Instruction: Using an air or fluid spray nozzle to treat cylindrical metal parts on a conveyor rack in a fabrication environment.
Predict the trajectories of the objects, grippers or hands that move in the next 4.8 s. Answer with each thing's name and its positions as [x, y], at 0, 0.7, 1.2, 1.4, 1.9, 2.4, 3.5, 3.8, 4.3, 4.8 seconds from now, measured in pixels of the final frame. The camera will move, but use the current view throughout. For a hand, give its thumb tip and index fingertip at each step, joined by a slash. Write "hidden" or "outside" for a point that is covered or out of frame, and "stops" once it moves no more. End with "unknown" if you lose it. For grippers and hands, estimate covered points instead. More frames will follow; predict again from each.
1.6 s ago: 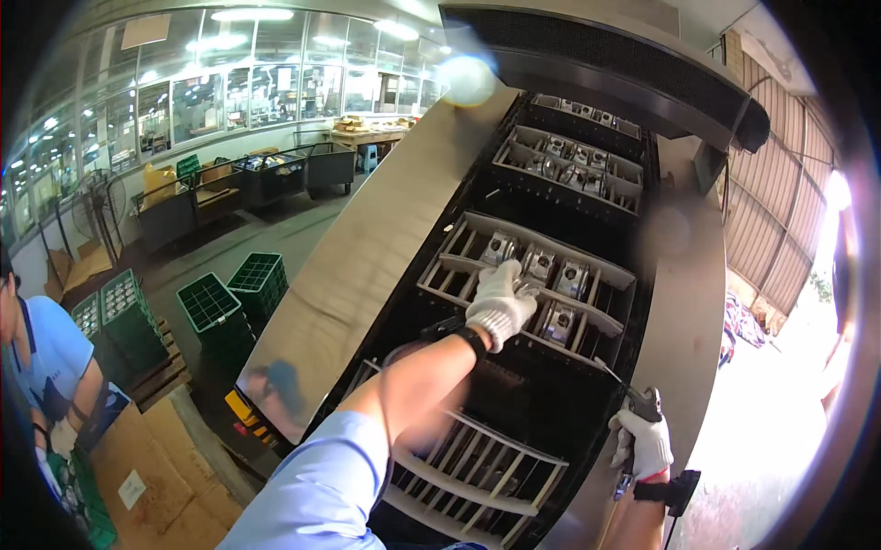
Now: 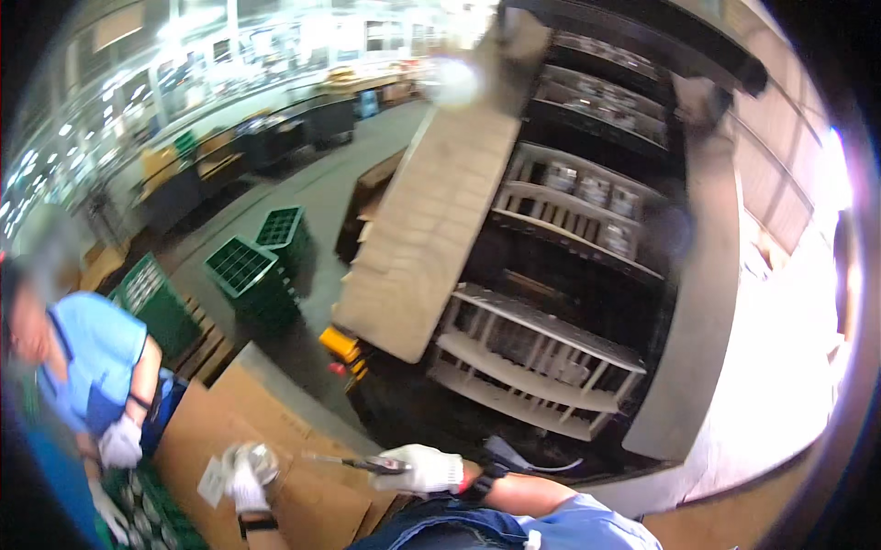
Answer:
air spray gun with long nozzle: [374, 465] [669, 349] [670, 353] [654, 342] [578, 360] [428, 433] [677, 324] [678, 317] [571, 340] [488, 406]
silver metal piston: [617, 239] [617, 239] [610, 234] [601, 243] [479, 267] [301, 429] hidden hidden hidden hidden
silver metal piston: [560, 177] [560, 177] [560, 177] [560, 177] [560, 177] [560, 177] [555, 180] [551, 196] [497, 271] [354, 366]
left hand: [240, 452]/[242, 449] [543, 275]/[531, 247] [616, 239]/[609, 235] [595, 243]/[591, 234] [487, 290]/[476, 254] [282, 416]/[284, 409] [557, 186]/[545, 167] [530, 186]/[549, 189] [463, 267]/[489, 262] [347, 375]/[329, 343]
right hand: [378, 484]/[382, 482] [654, 354]/[653, 362] [657, 361]/[655, 366] [638, 344]/[633, 350] [557, 376]/[552, 380] [421, 460]/[426, 460] [664, 330]/[658, 334] [663, 323]/[652, 329] [556, 348]/[548, 357] [471, 423]/[464, 426]

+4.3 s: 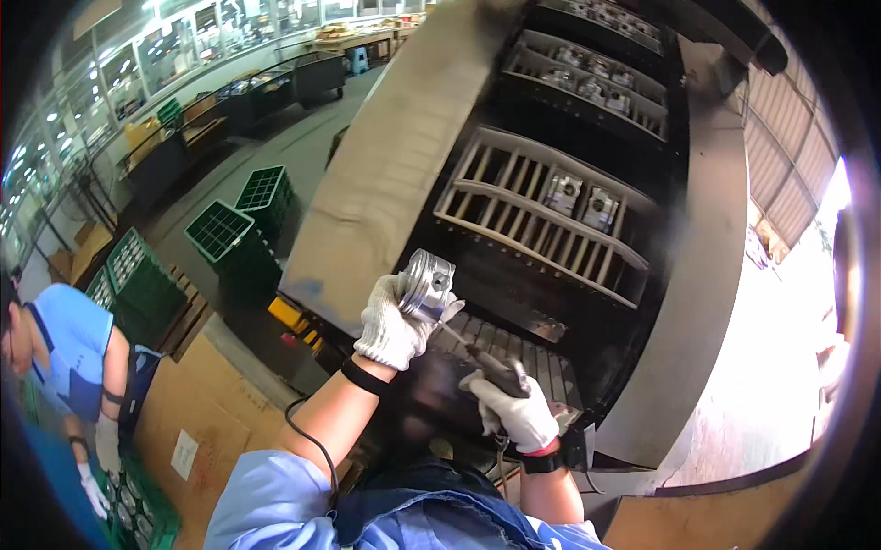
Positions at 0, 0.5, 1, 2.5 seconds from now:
air spray gun with long nozzle: [500, 373] [396, 433] [527, 305] [528, 345]
silver metal piston: [428, 285] [276, 379] [214, 446] hidden
silver metal piston: [564, 194] [564, 194] [564, 194] [446, 241]
left hand: [393, 277]/[421, 272] [271, 386]/[259, 352] [200, 432]/[193, 425] [447, 257]/[441, 220]
right hand: [478, 382]/[472, 387] [376, 447]/[375, 445] [504, 325]/[503, 319] [506, 359]/[498, 360]

